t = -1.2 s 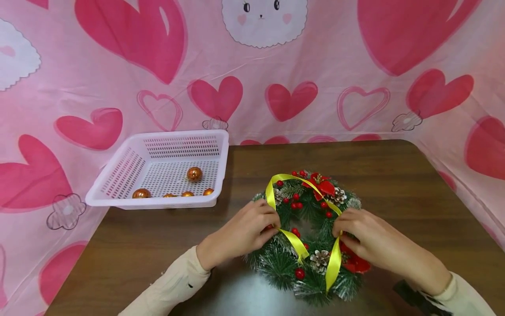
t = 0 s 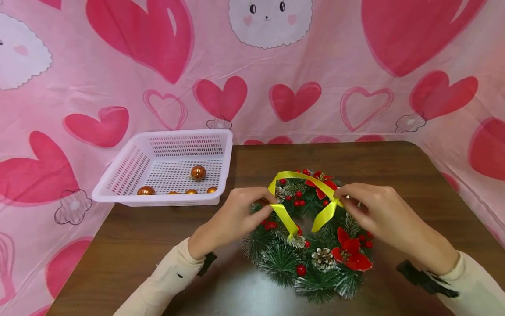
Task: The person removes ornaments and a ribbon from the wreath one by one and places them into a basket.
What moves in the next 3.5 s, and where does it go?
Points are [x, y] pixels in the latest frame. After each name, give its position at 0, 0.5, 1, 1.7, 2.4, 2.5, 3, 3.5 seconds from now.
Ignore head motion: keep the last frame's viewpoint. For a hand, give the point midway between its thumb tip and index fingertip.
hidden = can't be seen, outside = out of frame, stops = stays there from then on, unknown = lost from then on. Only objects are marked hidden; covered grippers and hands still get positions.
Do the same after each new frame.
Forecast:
yellow satin ribbon: [302, 176] [293, 176] [274, 183] [235, 191] [202, 179] [198, 170] [186, 165] [184, 172]
left hand: [276, 208] [260, 191] [244, 182] [209, 170] [174, 154] [169, 151] [156, 146] [167, 172]
right hand: [340, 203] [329, 194] [306, 184] [267, 167] [231, 144] [227, 138] [205, 134] [205, 161]

